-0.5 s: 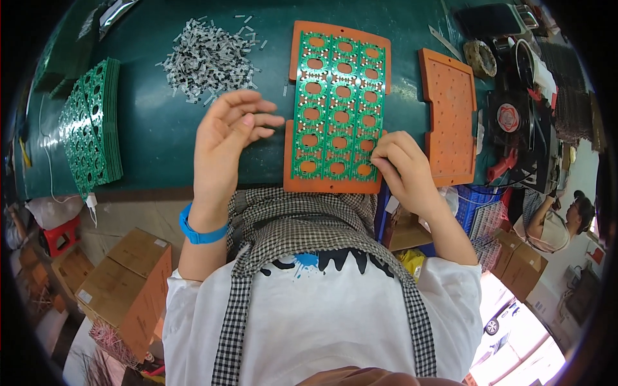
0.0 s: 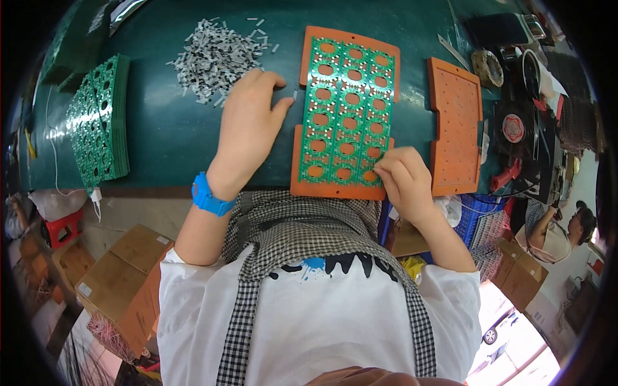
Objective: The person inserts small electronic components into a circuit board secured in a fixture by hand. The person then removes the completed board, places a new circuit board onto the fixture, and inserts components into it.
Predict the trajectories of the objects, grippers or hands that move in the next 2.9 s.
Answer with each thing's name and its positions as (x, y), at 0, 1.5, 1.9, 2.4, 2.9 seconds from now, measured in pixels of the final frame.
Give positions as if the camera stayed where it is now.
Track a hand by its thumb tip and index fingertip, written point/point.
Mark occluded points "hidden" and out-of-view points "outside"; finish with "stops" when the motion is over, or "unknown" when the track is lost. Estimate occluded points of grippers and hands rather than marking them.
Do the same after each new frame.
orange fixture with green circuit board: (348, 113) (399, 144) (377, 134) (351, 119) (351, 119)
small gray electronic component: (295, 95) hidden (299, 110) (319, 106) hidden
left hand: (284, 98)/(278, 85) (309, 94)/(321, 83) (289, 115)/(283, 87) (312, 110)/(307, 78) (265, 78)/(264, 70)
right hand: (378, 171)/(379, 165) (461, 194)/(451, 179) (379, 51)/(366, 51) (323, 112)/(327, 102) (349, 52)/(352, 51)

